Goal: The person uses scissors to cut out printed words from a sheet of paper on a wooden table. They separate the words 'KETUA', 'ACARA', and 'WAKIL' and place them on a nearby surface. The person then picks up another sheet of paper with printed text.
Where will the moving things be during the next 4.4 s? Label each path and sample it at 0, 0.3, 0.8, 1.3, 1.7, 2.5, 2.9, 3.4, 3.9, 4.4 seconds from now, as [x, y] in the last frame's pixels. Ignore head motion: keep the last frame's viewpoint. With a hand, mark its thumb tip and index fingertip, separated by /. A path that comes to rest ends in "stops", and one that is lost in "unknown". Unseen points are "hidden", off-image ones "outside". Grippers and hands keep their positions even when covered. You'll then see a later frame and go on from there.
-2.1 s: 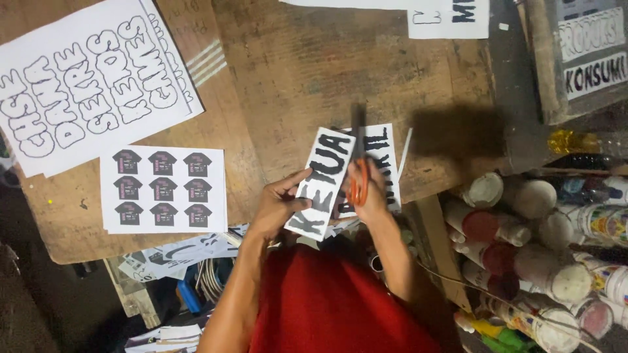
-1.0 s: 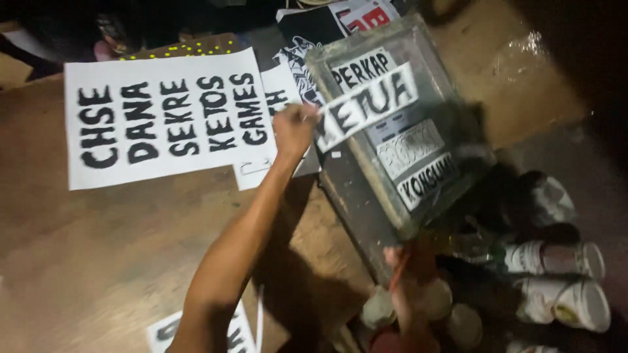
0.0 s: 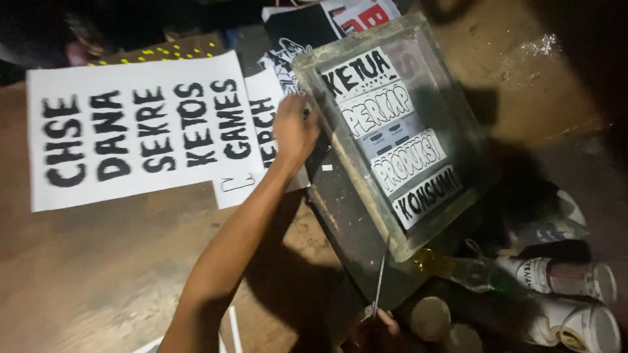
orange-handled scissors: [376, 304] [337, 338] outside outside outside outside [235, 341] outside outside outside
ACARA paper label: hidden hidden outside [137, 315] outside outside outside outside stops
WAKIL paper label: outside outside outside [170, 345] [172, 345] outside outside outside outside outside
left hand: [311, 112]/[308, 99] [160, 306]/[159, 292] outside [111, 341]/[92, 305] outside outside outside outside stops
right hand: [376, 318]/[374, 310] [328, 352]/[343, 328] outside outside outside outside outside/[238, 332] outside outside outside

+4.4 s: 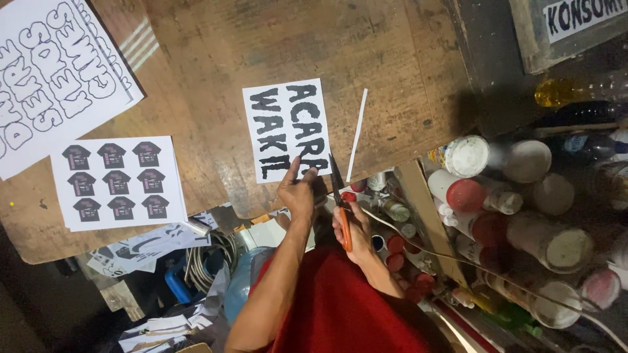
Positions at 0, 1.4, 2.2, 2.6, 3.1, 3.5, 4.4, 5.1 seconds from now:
orange-handled scissors: [339, 203] [344, 190] [350, 181] [353, 174] [354, 162] [354, 149] [345, 139] [342, 211]
ACARA paper label: [306, 128] [315, 144] [322, 150] [325, 155] [329, 157] [331, 151] [269, 184] [247, 154]
WAKIL paper label: [268, 134] [278, 151] [285, 156] [287, 159] [291, 160] [292, 153] [296, 152] [286, 143]
left hand: [315, 170]/[296, 157] [324, 185]/[305, 169] [330, 190]/[308, 172] [332, 192]/[310, 174] [337, 193]/[313, 173] [336, 187]/[314, 168] [206, 163]/[210, 144] [297, 179]/[282, 170]
right hand: [336, 210]/[337, 207] [339, 195]/[340, 196] [345, 188]/[346, 185] [350, 182]/[348, 179] [351, 168]/[350, 168] [353, 154]/[350, 156] [323, 153]/[349, 134] [337, 218]/[343, 202]

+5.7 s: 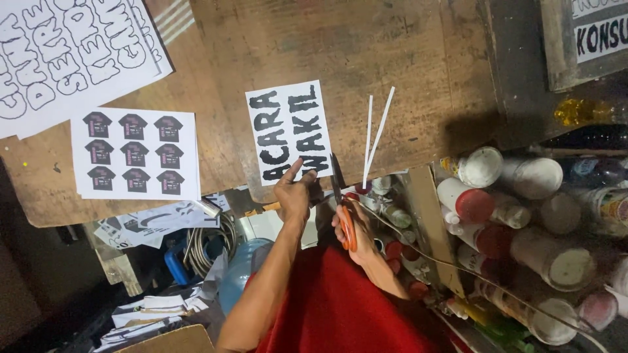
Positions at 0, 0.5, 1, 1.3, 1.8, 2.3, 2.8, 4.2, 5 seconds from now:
orange-handled scissors: [339, 202] [340, 203] [343, 195] [345, 194] [346, 186] [350, 178] [352, 173] [348, 144] [327, 213]
ACARA paper label: [270, 136] [270, 137] [275, 140] [277, 142] [283, 147] [287, 151] [290, 153] [289, 143] [281, 125]
WAKIL paper label: [307, 130] [309, 131] [313, 134] [314, 136] [319, 142] [325, 145] [328, 149] [327, 141] [319, 118]
left hand: [314, 173]/[300, 160] [315, 174]/[299, 160] [319, 178]/[304, 164] [320, 182]/[305, 167] [327, 184]/[310, 169] [331, 186]/[315, 171] [334, 187]/[318, 172] [330, 180]/[314, 163] [296, 170]/[282, 156]
right hand: [338, 207]/[339, 205] [337, 208]/[340, 205] [340, 199]/[342, 199] [339, 198]/[342, 199] [341, 190]/[344, 192] [345, 184]/[347, 183] [351, 180]/[350, 179] [336, 152]/[349, 146] [326, 218]/[324, 216]

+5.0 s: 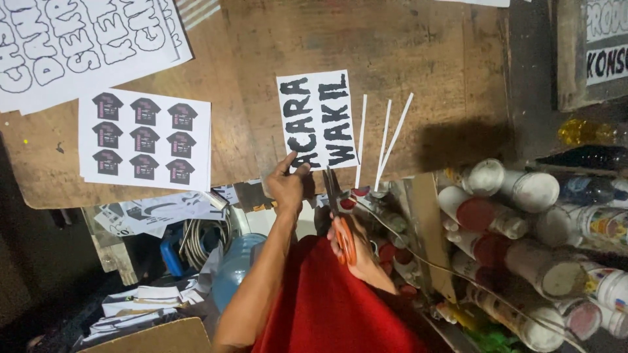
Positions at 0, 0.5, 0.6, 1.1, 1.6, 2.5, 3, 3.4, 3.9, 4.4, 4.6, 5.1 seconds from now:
orange-handled scissors: [337, 214] [335, 201] [335, 201] [334, 202] [335, 199] [339, 187] [341, 182] [342, 176] [345, 165] [346, 148] [346, 147] [346, 143]
ACARA paper label: [298, 123] [302, 127] [302, 127] [302, 127] [305, 130] [310, 135] [310, 139] [314, 140] [316, 142] [322, 143] stops
WAKIL paper label: [337, 119] [339, 124] [338, 123] [339, 124] [342, 127] [345, 132] [346, 135] [349, 138] [351, 140] [354, 139] [354, 139] [351, 146]
left hand: [310, 168]/[296, 154] [313, 171]/[299, 157] [313, 171]/[299, 157] [312, 172]/[298, 157] [314, 173]/[301, 160] [318, 177]/[301, 163] [324, 178]/[304, 160] [326, 178]/[306, 160] [328, 179]/[307, 161] [332, 179]/[311, 160] [331, 178]/[310, 159] [328, 183]/[308, 160]
right hand: [337, 218]/[333, 216] [333, 207]/[330, 206] [332, 206]/[330, 206] [331, 208]/[330, 207] [331, 204]/[332, 206] [334, 192]/[334, 195] [336, 186]/[337, 189] [337, 180]/[338, 184] [344, 173]/[341, 173] [343, 158]/[340, 158] [340, 156]/[338, 155] [344, 145]/[343, 143]

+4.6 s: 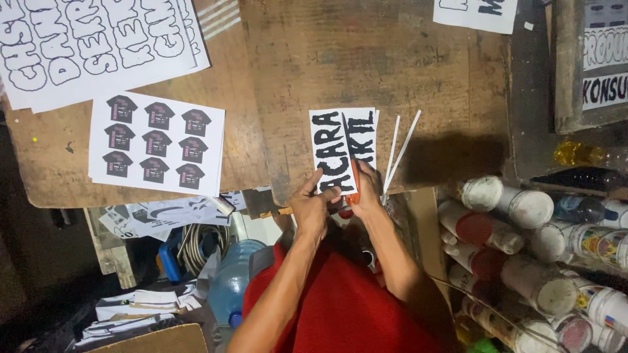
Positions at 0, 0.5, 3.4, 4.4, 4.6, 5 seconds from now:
orange-handled scissors: [353, 159] [354, 155] hidden [375, 195] [375, 201] [392, 198]
ACARA paper label: [332, 154] [332, 154] outside hidden hidden hidden
WAKIL paper label: [362, 151] [357, 162] [357, 162] [357, 162] [357, 162] [336, 201]
left hand: [339, 188]/[318, 169] [337, 193]/[317, 169] outside [335, 203]/[333, 195] [340, 226]/[337, 218] [308, 160]/[290, 138]
right hand: [347, 167]/[345, 166] [351, 156]/[350, 154] unknown

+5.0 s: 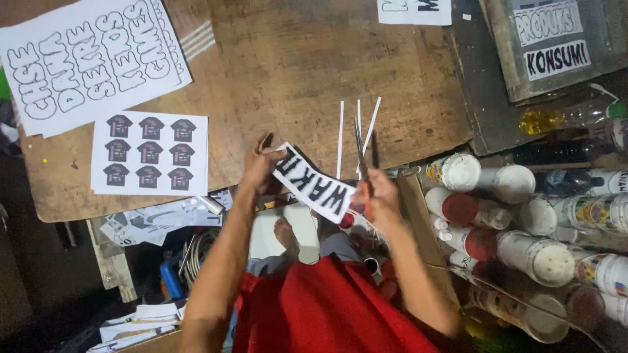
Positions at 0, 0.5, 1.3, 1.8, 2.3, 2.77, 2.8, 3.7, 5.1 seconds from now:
orange-handled scissors: [363, 172] [367, 79] [332, 203] [332, 204] [332, 199] [333, 195] [333, 195] [336, 188] [339, 172]
WAKIL paper label: [314, 184] [313, 154] [299, 138] [298, 138] [300, 142] [303, 145] [303, 145] [308, 147] [318, 157]
left hand: [283, 149]/[267, 134] [282, 172]/[284, 156] [306, 175]/[294, 162] [306, 176]/[296, 163] [307, 178]/[297, 167] [307, 181]/[297, 172] [307, 182]/[297, 172] [311, 183]/[297, 171] [322, 190]/[309, 176]
right hand: [347, 197]/[363, 168] [353, 98]/[366, 73] [330, 207]/[328, 206] [329, 208]/[329, 206] [328, 203]/[328, 204] [329, 200]/[329, 202] [328, 200]/[329, 202] [330, 192]/[332, 194] [338, 178]/[334, 178]

